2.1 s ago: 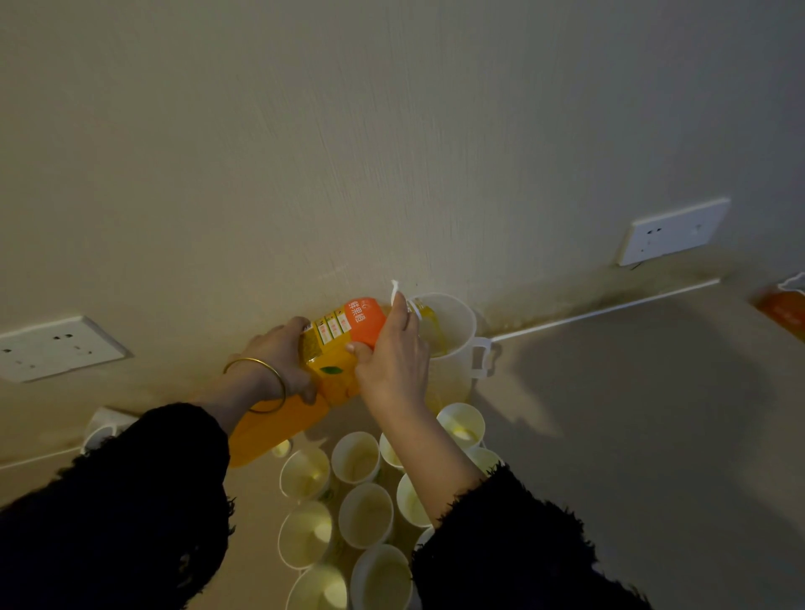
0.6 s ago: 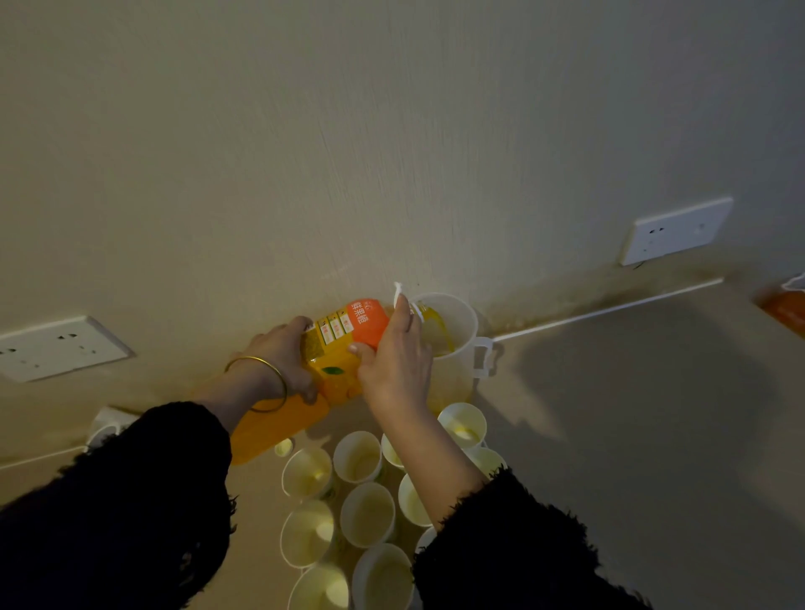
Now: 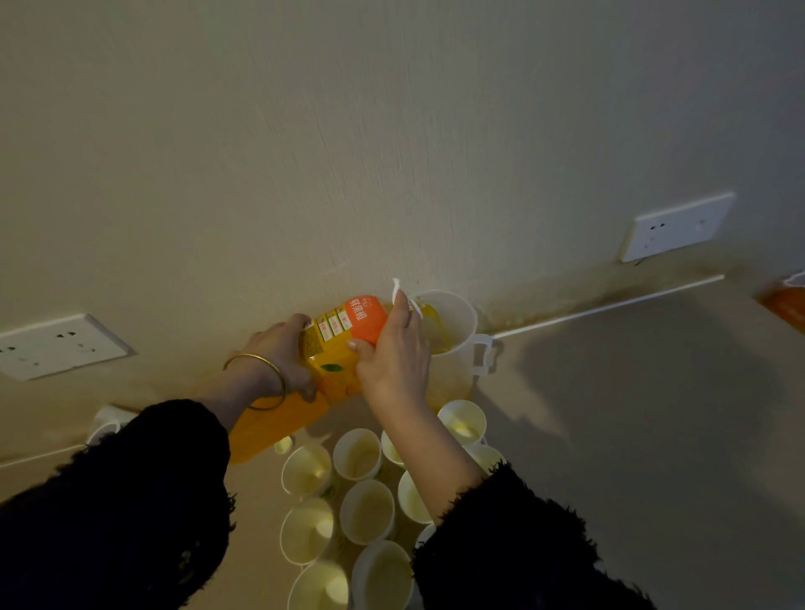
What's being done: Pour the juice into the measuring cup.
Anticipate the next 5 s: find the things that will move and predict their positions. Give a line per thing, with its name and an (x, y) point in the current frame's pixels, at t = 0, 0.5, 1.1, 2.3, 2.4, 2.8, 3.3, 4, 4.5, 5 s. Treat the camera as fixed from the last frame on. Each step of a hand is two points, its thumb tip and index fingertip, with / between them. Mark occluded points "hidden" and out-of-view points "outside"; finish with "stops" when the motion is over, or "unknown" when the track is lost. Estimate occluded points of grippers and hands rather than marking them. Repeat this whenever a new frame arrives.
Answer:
orange juice bottle: (316, 375) (316, 373) (315, 373) (313, 374) (313, 375) (314, 374) (320, 372) (305, 346) (303, 316) (320, 333)
left hand: (319, 402)/(310, 323) (320, 399)/(309, 322) (317, 399)/(306, 321) (315, 401)/(305, 324) (314, 402)/(304, 325) (315, 401)/(306, 322) (322, 395)/(312, 321) (316, 369)/(293, 301) (313, 347)/(264, 298) (284, 360)/(249, 335)
right hand: (348, 336)/(402, 276) (349, 333)/(403, 275) (348, 334)/(399, 277) (347, 337)/(399, 279) (347, 337)/(399, 279) (347, 336)/(399, 281) (350, 330)/(400, 269) (329, 220)/(344, 207) (210, 133)/(222, 145) (246, 186)/(249, 197)

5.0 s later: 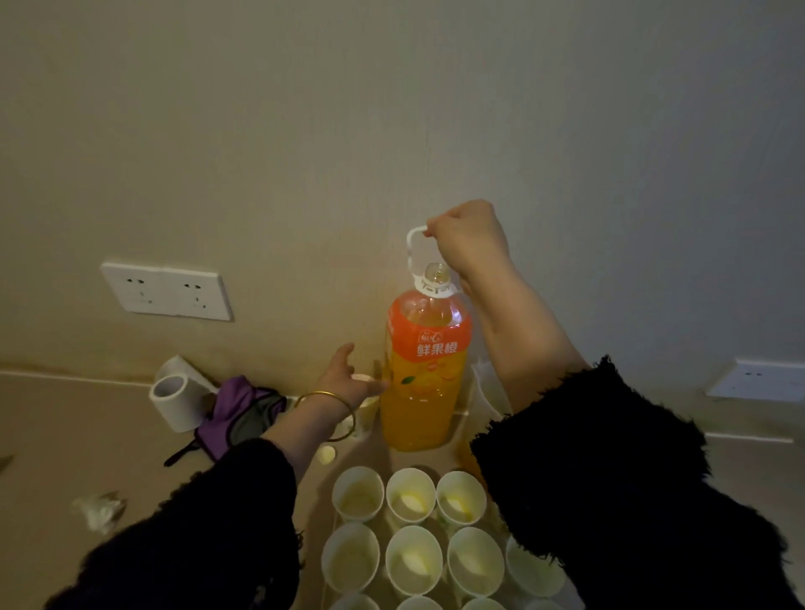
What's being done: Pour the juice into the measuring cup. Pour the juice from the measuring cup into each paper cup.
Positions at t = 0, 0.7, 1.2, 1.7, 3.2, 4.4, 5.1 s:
orange juice bottle: (425, 367) (419, 386) (412, 381) (434, 379) stops
clear plastic measuring cup: (482, 415) (482, 415) (482, 415) (482, 415) (586, 381) (457, 422) (536, 372)
left hand: (388, 381)/(354, 344) (287, 404)/(331, 417) (292, 423)/(333, 430) (321, 428)/(364, 436) (323, 462)/(373, 459) (253, 514)/(302, 505) (386, 391)/(405, 410)
right hand: (434, 223)/(427, 232) (438, 274)/(438, 280) (414, 306)/(410, 313) (532, 341)/(535, 348) (623, 332)/(618, 353) (461, 361)/(497, 386) (588, 325)/(580, 340)

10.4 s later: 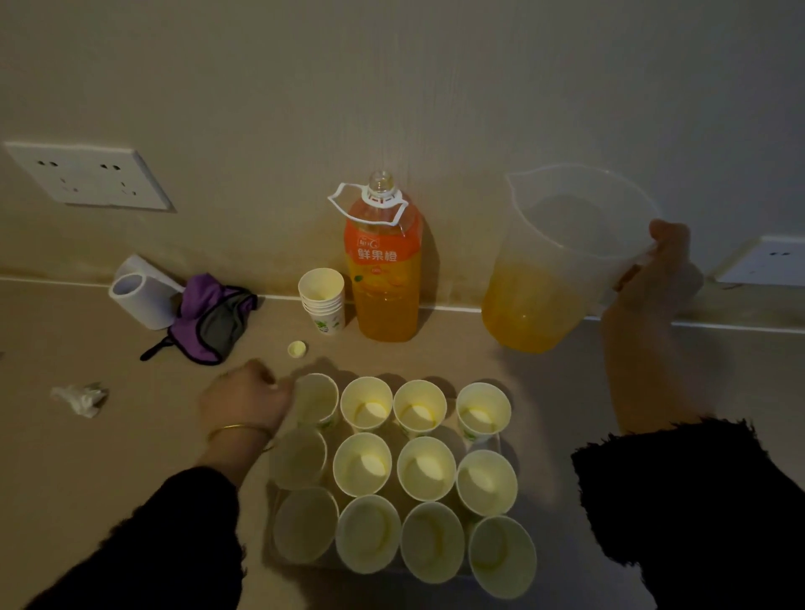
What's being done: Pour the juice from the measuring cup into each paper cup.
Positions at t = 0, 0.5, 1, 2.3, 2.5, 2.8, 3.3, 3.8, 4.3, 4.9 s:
clear plastic measuring cup: hidden hidden (579, 284) (591, 291) (593, 292) (583, 287) (507, 267) (404, 295) (386, 309) (370, 328)
left hand: (282, 377)/(265, 387) (501, 417)/(476, 361) (496, 422)/(478, 363) (474, 458)/(485, 461) (465, 451)/(474, 453) (473, 461)/(492, 455) (346, 345)/(361, 345) (204, 362)/(266, 362) (200, 357)/(269, 353) (228, 368)/(281, 375)

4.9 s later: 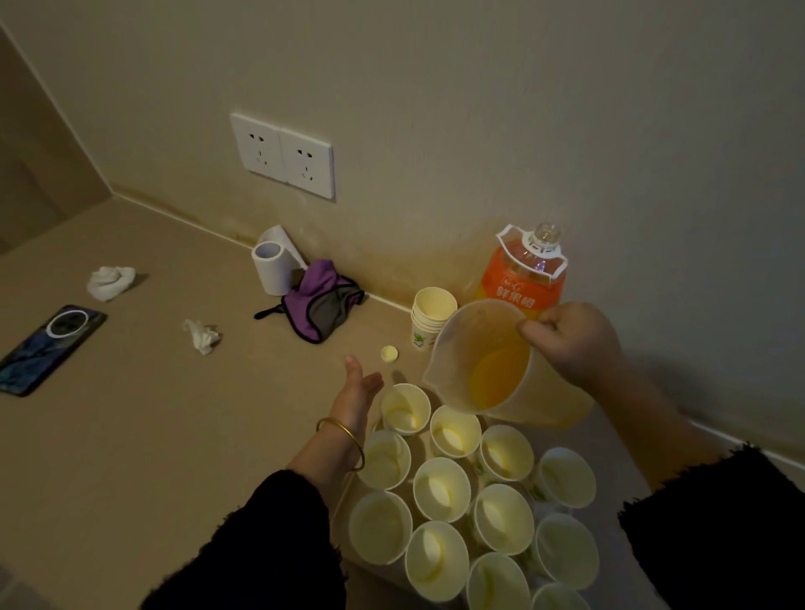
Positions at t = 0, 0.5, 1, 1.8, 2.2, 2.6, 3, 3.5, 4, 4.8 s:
clear plastic measuring cup: (506, 366) (498, 376) (493, 380) stops
left hand: (350, 355)/(381, 375) (352, 359)/(380, 380) (356, 361)/(381, 385) (360, 364)/(384, 391) (358, 366)/(380, 394) (361, 368)/(385, 393) stops
right hand: (519, 325)/(552, 351) (502, 337)/(536, 360) (492, 341)/(528, 364) (482, 344)/(523, 362) (485, 345)/(524, 362) (481, 342)/(523, 360) (480, 340)/(524, 358) (480, 338)/(523, 357) (478, 338)/(520, 357) (474, 342)/(521, 358)

